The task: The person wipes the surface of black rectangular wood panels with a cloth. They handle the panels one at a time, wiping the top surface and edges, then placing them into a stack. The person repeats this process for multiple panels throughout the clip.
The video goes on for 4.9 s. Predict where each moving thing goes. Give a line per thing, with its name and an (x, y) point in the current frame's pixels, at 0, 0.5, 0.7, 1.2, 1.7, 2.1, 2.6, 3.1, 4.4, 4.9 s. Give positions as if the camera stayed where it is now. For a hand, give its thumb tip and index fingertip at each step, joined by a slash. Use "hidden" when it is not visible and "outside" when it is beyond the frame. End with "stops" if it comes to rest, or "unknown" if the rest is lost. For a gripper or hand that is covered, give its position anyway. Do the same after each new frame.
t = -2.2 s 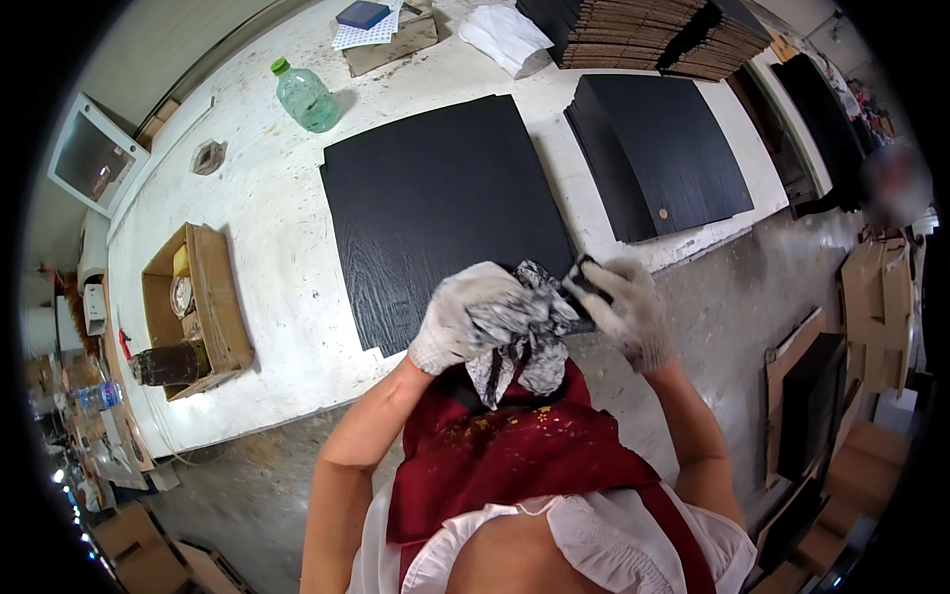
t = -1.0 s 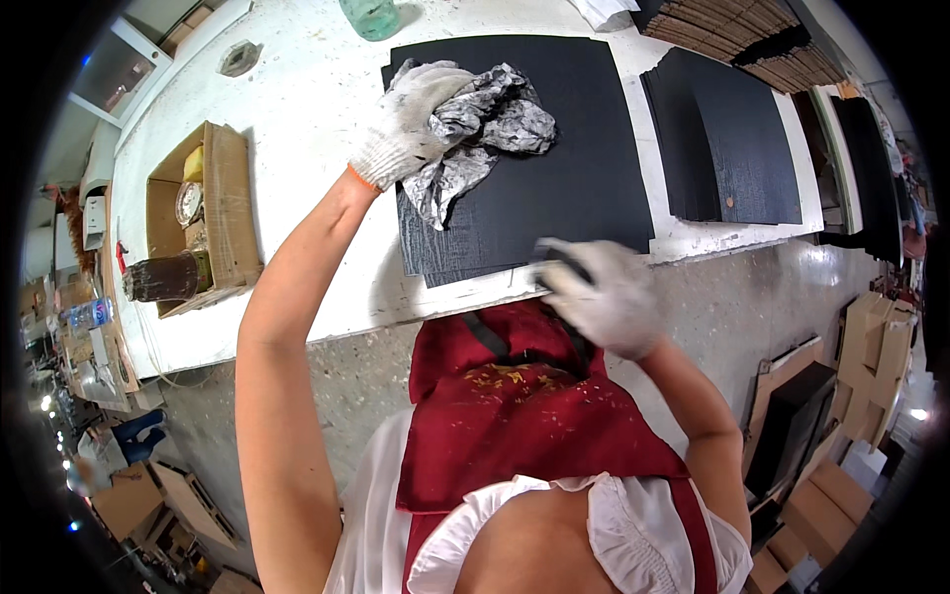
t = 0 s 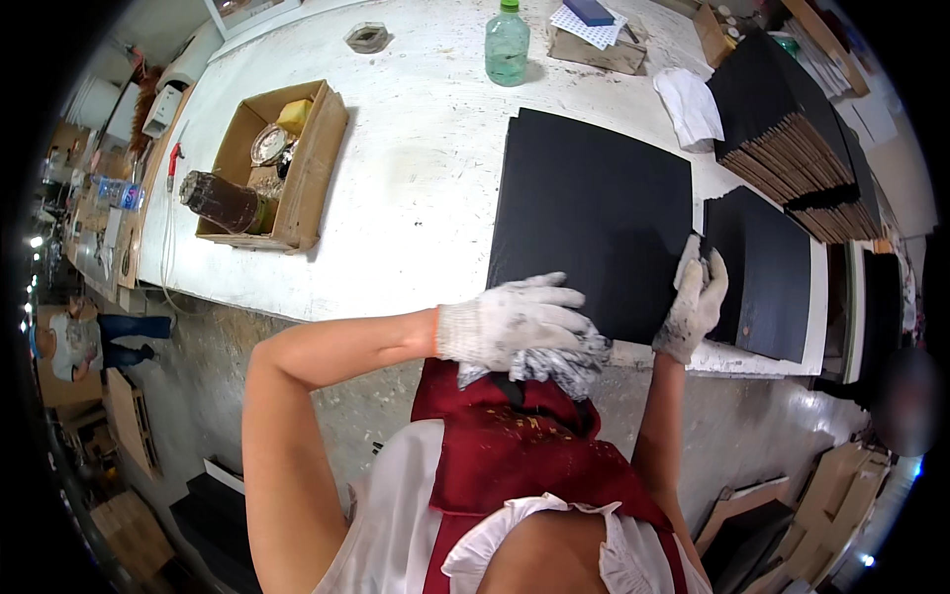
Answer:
stained gray and white cloth: (552, 361) (555, 140) (561, 141) (526, 281) (439, 309) (438, 263) (393, 305) (388, 290) (507, 251) (538, 196)
small black sanding block: (695, 260) (692, 258) (694, 260) (701, 260) (708, 258) (698, 258) (635, 257) (672, 239) (714, 274) (689, 280)
black wood panel: (594, 223) (594, 223) (594, 223) (594, 223) (594, 223) (594, 223) (537, 235) (530, 222) (588, 230) (580, 220)
left hand: (533, 373)/(574, 346) (542, 129)/(522, 92) (551, 136)/(523, 93) (502, 308)/(507, 224) (407, 323)/(418, 305) (418, 268)/(429, 249) (421, 274)/(431, 254) (425, 266)/(425, 225) (465, 274)/(495, 243) (525, 244)/(546, 177)
right hand: (697, 260)/(715, 254) (695, 262)/(714, 252) (698, 262)/(714, 254) (703, 261)/(721, 256) (712, 259)/(728, 253) (698, 261)/(718, 254) (645, 260)/(659, 245) (695, 244)/(681, 220) (716, 284)/(729, 272) (695, 288)/(712, 273)

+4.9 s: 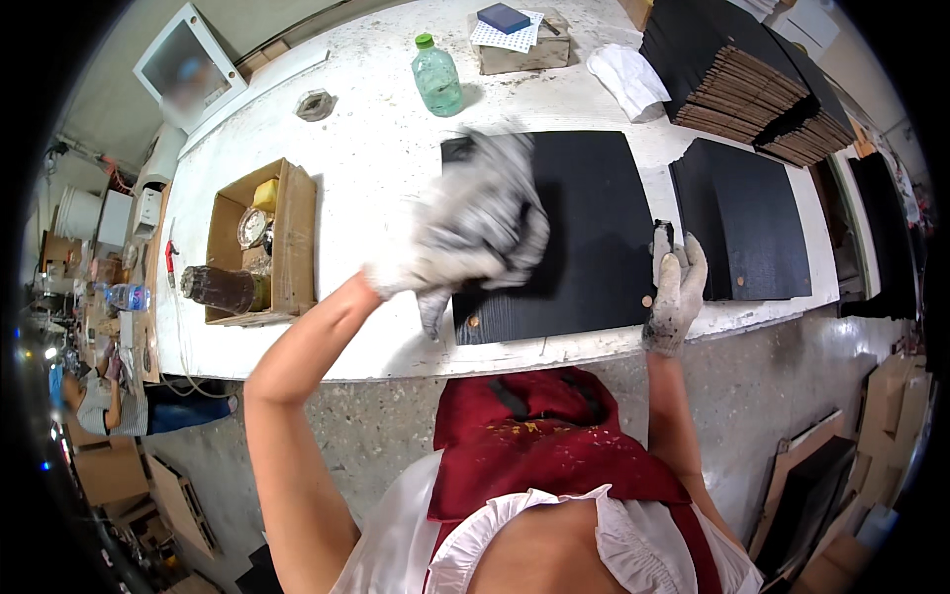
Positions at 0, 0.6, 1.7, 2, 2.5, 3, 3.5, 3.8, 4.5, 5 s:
stained gray and white cloth: (487, 215) (603, 320) (627, 267) (624, 265) (631, 292) (616, 263) (627, 288) (624, 297) (588, 312) (560, 294)
small black sanding block: (665, 249) (682, 261) (457, 338) (463, 331) (454, 161) (467, 330) (455, 117) (472, 141) (621, 146) (686, 351)
left hand: (485, 262)/(491, 195) (577, 336)/(632, 308) (611, 330)/(631, 300) (613, 339)/(630, 306) (618, 344)/(644, 301) (611, 338)/(637, 301) (606, 344)/(640, 310) (601, 336)/(633, 307) (575, 323)/(569, 282) (535, 288)/(519, 252)
right hand: (671, 256)/(688, 236) (690, 276)/(705, 259) (484, 352)/(457, 333) (487, 341)/(458, 325) (451, 181)/(460, 159) (488, 342)/(469, 325) (448, 125)/(464, 117) (460, 146)/(478, 138) (617, 154)/(625, 147) (685, 369)/(692, 344)

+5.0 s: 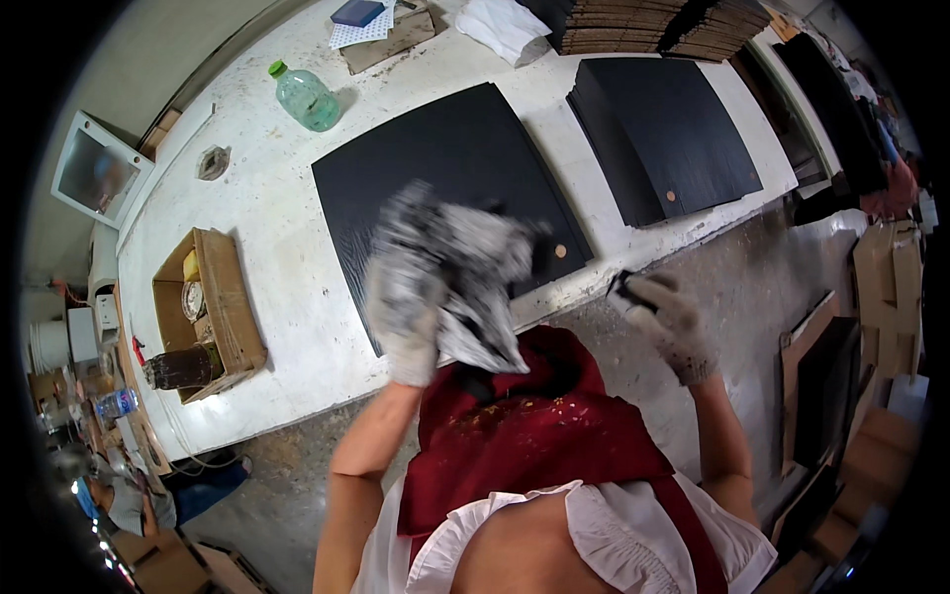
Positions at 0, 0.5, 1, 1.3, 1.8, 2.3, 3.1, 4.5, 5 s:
stained gray and white cloth: (463, 275) (402, 187) (395, 195) (393, 195) (399, 196) (399, 194) (406, 184) (338, 319) (325, 308)
small black sanding block: (628, 290) (401, 350) (542, 293) (637, 258) (575, 269) (573, 261) (397, 340) (524, 226) (625, 205)
black wood panel: (442, 205) (442, 205) (442, 205) (442, 205) (442, 205) (442, 205) (442, 205) (433, 203) (478, 206)
left hand: (435, 277)/(406, 248) (386, 215)/(385, 162) (378, 219)/(380, 166) (377, 217)/(377, 166) (383, 215)/(379, 163) (383, 212)/(377, 161) (394, 209)/(390, 153) (329, 295)/(329, 272) (333, 281)/(339, 251)
right hand: (631, 310)/(633, 280) (415, 379)/(394, 357) (540, 322)/(527, 303) (643, 280)/(644, 244) (588, 288)/(581, 254) (580, 281)/(580, 248) (413, 365)/(394, 337) (505, 238)/(546, 206) (645, 223)/(637, 193)

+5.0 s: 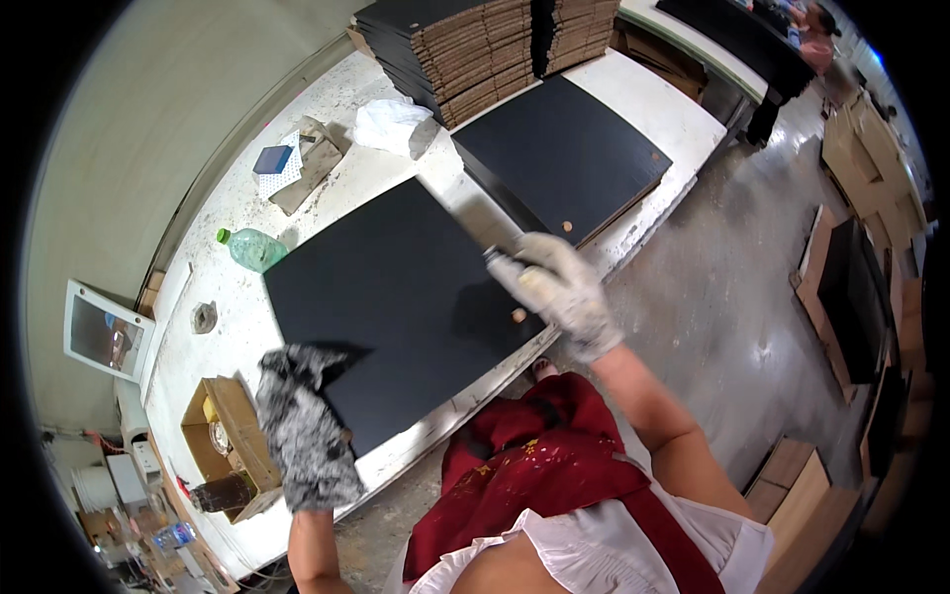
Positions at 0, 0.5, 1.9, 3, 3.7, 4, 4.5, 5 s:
stained gray and white cloth: (307, 423) (525, 237) (580, 216) (565, 198) (471, 304) (361, 318) (446, 310) (426, 236)
small black sanding block: (505, 264) (643, 130) (654, 109) (652, 103) (673, 97) (650, 127) (493, 241) (513, 239)
black wood panel: (401, 309) (553, 164) (572, 143) (574, 138) (547, 145) stops
left hand: (307, 401)/(306, 377) (515, 222)/(512, 200) (588, 212)/(536, 204) (565, 198)/(538, 189) (461, 329)/(456, 283) (372, 334)/(346, 294) (461, 351)/(459, 290) (438, 262)/(432, 210)
right hand: (523, 274)/(518, 245) (647, 120)/(641, 117) (660, 94)/(646, 93) (659, 91)/(646, 95) (681, 90)/(676, 81) (672, 120)/(655, 108) (507, 240)/(503, 213) (520, 240)/(524, 212)

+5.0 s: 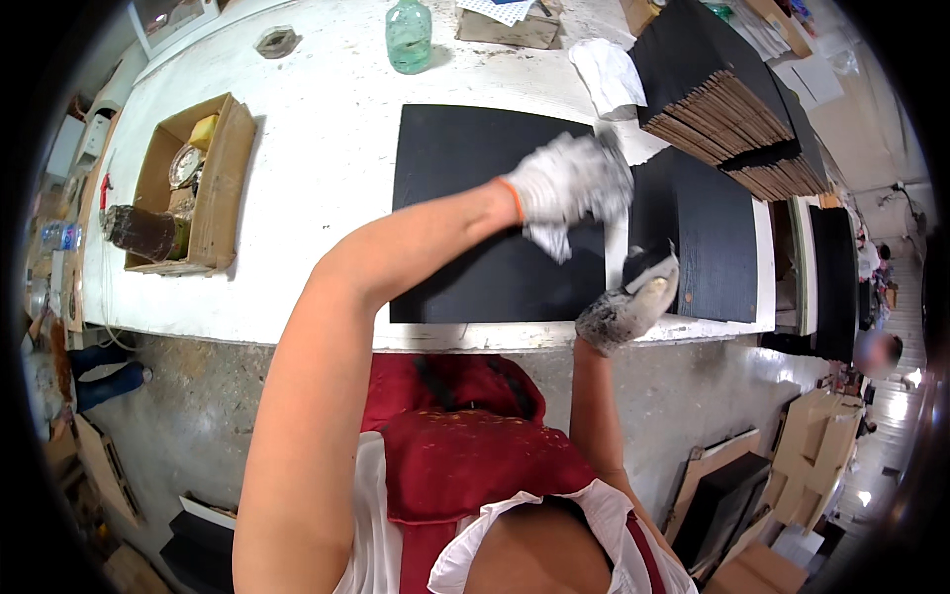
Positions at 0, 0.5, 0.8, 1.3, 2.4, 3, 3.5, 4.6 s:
stained gray and white cloth: (586, 190) (468, 155) (473, 163) (556, 353) (571, 359) (566, 332) (563, 359) (557, 332)
small black sanding block: (647, 267) (640, 251) (640, 247) (462, 274) (406, 270) (435, 79) (404, 272) (481, 112)
black wood panel: (497, 215) (497, 215) (497, 215) (497, 215) (502, 193) (479, 209) (492, 203) (495, 221)
left hand: (574, 217)/(612, 180) (466, 192)/(487, 144) (475, 200)/(500, 154) (546, 332)/(566, 310) (555, 338)/(573, 315) (539, 344)/(572, 317) (554, 340)/(568, 308) (527, 342)/(556, 312)
right hand: (659, 278)/(667, 259) (662, 260)/(663, 241) (659, 255)/(662, 238) (496, 289)/(478, 248) (425, 285)/(409, 264) (430, 99)/(435, 84) (431, 289)/(410, 271) (471, 116)/(481, 109)

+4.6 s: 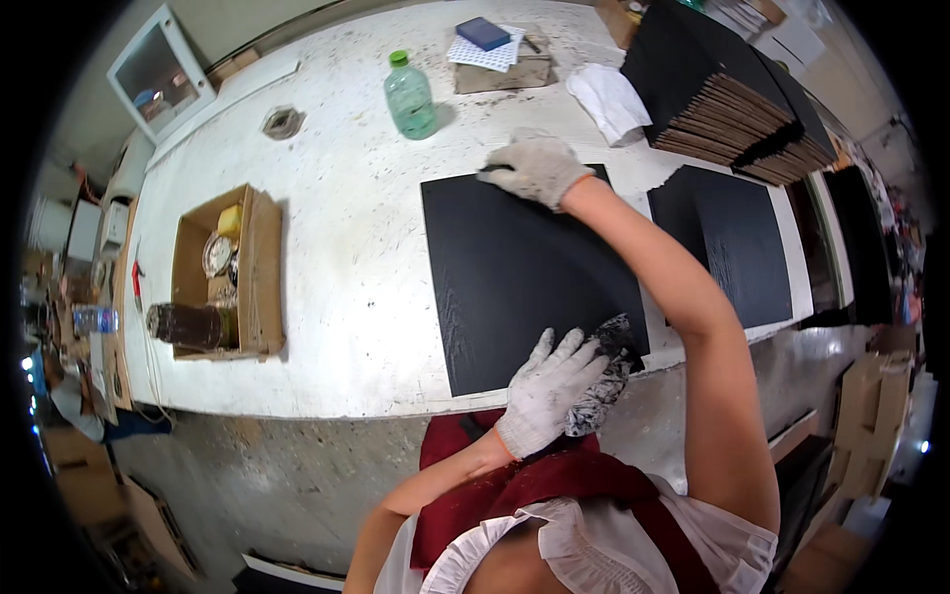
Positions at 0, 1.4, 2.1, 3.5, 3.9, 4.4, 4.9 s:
stained gray and white cloth: (606, 374) (502, 247) (491, 245) (591, 368) (460, 338) (361, 265) (322, 262)
small black sanding block: (497, 171) (591, 384) (685, 359) (677, 307) (641, 275) (607, 220) (710, 171)
black wood panel: (531, 279) (551, 274) (551, 274) (551, 274) (551, 274) (496, 257) (525, 168)
left hand: (579, 388)/(602, 356) (476, 267)/(499, 221) (482, 277)/(505, 229) (566, 384)/(619, 349) (447, 334)/(455, 313) (379, 251)/(372, 213) (330, 242)/(318, 208)
right hand: (488, 178)/(497, 167) (581, 414)/(588, 387) (672, 374)/(677, 353) (692, 325)/(692, 301) (628, 278)/(654, 266) (612, 217)/(604, 217) (719, 183)/(699, 161)

